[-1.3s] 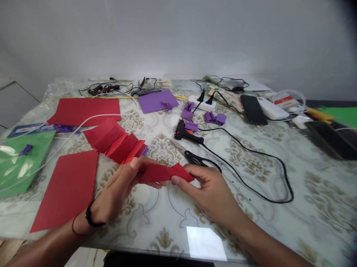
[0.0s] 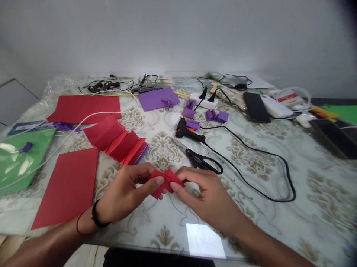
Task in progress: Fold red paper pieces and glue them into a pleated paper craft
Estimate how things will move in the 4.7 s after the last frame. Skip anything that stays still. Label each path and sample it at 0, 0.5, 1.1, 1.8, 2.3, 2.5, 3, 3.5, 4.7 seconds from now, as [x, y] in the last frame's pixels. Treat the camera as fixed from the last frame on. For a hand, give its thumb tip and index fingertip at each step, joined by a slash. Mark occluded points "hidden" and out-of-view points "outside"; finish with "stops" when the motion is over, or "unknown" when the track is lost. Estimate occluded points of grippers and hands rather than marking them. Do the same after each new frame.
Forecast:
small folded red paper piece: [166, 182] [164, 180] [161, 176] [159, 178] [170, 168] [169, 168] [167, 199] [175, 216] [175, 175]
left hand: [165, 178]/[163, 189] [168, 189]/[173, 188] [166, 178]/[167, 187] [163, 182]/[161, 195] [157, 170]/[157, 167] [151, 168]/[159, 163] [166, 193]/[174, 189] [167, 204]/[178, 206] [171, 186]/[165, 188]
right hand: [171, 182]/[175, 195] [172, 185]/[175, 193] [177, 177]/[177, 185] [182, 182]/[185, 185] [181, 172]/[182, 179] [184, 166]/[184, 169] [173, 193]/[170, 172] [170, 213]/[186, 213] [172, 187]/[173, 193]

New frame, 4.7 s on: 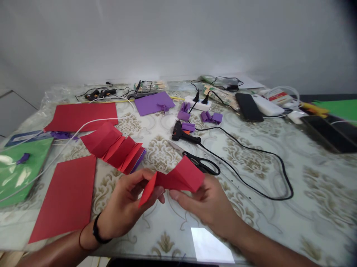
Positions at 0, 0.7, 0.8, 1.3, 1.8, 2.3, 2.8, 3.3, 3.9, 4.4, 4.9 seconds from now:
small folded red paper piece: [170, 179] [166, 175] [162, 174] [167, 183] [174, 179] [181, 170] [171, 180] [165, 174] [159, 179] [162, 180] [161, 190]
left hand: [167, 190]/[161, 193] [160, 184]/[155, 195] [157, 182]/[152, 193] [163, 196]/[162, 201] [152, 192]/[154, 185] [157, 187]/[158, 167] [167, 191]/[167, 196] [157, 183]/[153, 189] [160, 193]/[161, 174] [158, 178]/[160, 184] [163, 186]/[161, 194]
right hand: [168, 192]/[169, 198] [178, 187]/[182, 188] [181, 185]/[185, 186] [164, 195]/[165, 198] [173, 194]/[175, 198] [180, 183]/[184, 190] [167, 192]/[172, 198] [176, 187]/[182, 188] [174, 176]/[175, 181] [168, 185]/[172, 189] [163, 188]/[170, 196]

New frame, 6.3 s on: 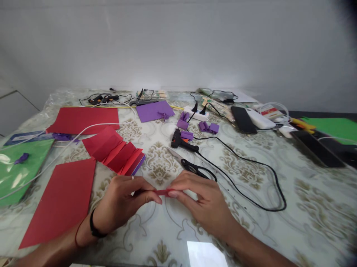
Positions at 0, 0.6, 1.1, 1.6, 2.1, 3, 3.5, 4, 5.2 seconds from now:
small folded red paper piece: [164, 192] [171, 200] [171, 203] [172, 202] [170, 196] [163, 198] [164, 200] [159, 187] [157, 182]
left hand: [162, 195]/[155, 198] [154, 200]/[159, 204] [155, 201]/[166, 202] [164, 223]/[170, 196] [159, 199]/[164, 189] [158, 191]/[150, 203] [165, 201]/[168, 192] [151, 182]/[161, 174] [151, 176]/[149, 172]
right hand: [170, 189]/[168, 195] [187, 202]/[173, 202] [173, 206]/[167, 193] [175, 216]/[181, 202] [173, 186]/[179, 190] [175, 197]/[165, 189] [169, 192]/[164, 191] [164, 191]/[162, 184] [158, 174]/[158, 176]

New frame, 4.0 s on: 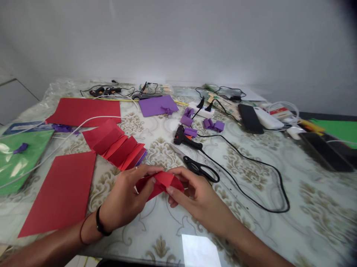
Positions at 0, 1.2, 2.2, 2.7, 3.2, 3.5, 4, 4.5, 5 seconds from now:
small folded red paper piece: [161, 183] [159, 178] [159, 183] [161, 178] [162, 185] [162, 187] [159, 175] [157, 174] [159, 180]
left hand: [152, 178]/[163, 170] [152, 172]/[151, 168] [154, 174]/[158, 173] [156, 171]/[157, 169] [154, 171]/[156, 173] [158, 179]/[159, 177] [152, 170]/[145, 159] [151, 166]/[147, 158] [161, 186]/[160, 176]
right hand: [166, 188]/[164, 180] [160, 170]/[160, 172] [167, 175]/[160, 170] [166, 170]/[164, 170] [169, 170]/[166, 178] [167, 173]/[162, 179] [166, 174]/[166, 163] [165, 181]/[159, 165] [168, 181]/[159, 171]

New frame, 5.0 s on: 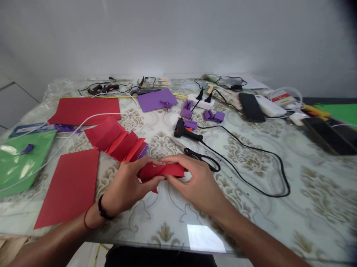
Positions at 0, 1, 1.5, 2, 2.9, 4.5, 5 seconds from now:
left hand: [162, 177]/[161, 168] [156, 166]/[158, 161] [152, 167]/[159, 158] [152, 164]/[159, 162] [157, 167]/[161, 167] unknown
right hand: [169, 172]/[160, 163] [166, 163]/[165, 160] [174, 167]/[163, 160] [177, 169]/[163, 164] [164, 168]/[164, 167] [163, 174]/[165, 173] [165, 168]/[162, 164]

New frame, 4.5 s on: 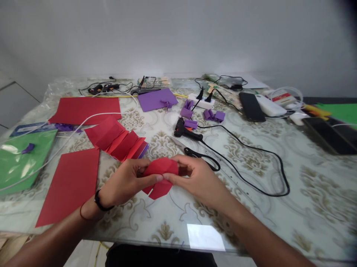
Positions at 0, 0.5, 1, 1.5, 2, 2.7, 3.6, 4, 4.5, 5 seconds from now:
small folded red paper piece: [161, 177] [157, 177] [155, 177] [156, 179] [157, 185] [150, 175] [158, 176] [158, 180] [160, 179] [157, 175]
right hand: [163, 173]/[166, 172] [166, 167]/[163, 164] [172, 171]/[162, 173] [164, 170]/[164, 174] [165, 170]/[167, 180] [161, 188]/[156, 187] [163, 175]/[164, 175] [163, 173]/[166, 182] [163, 175]/[171, 184] [162, 173]/[171, 178]

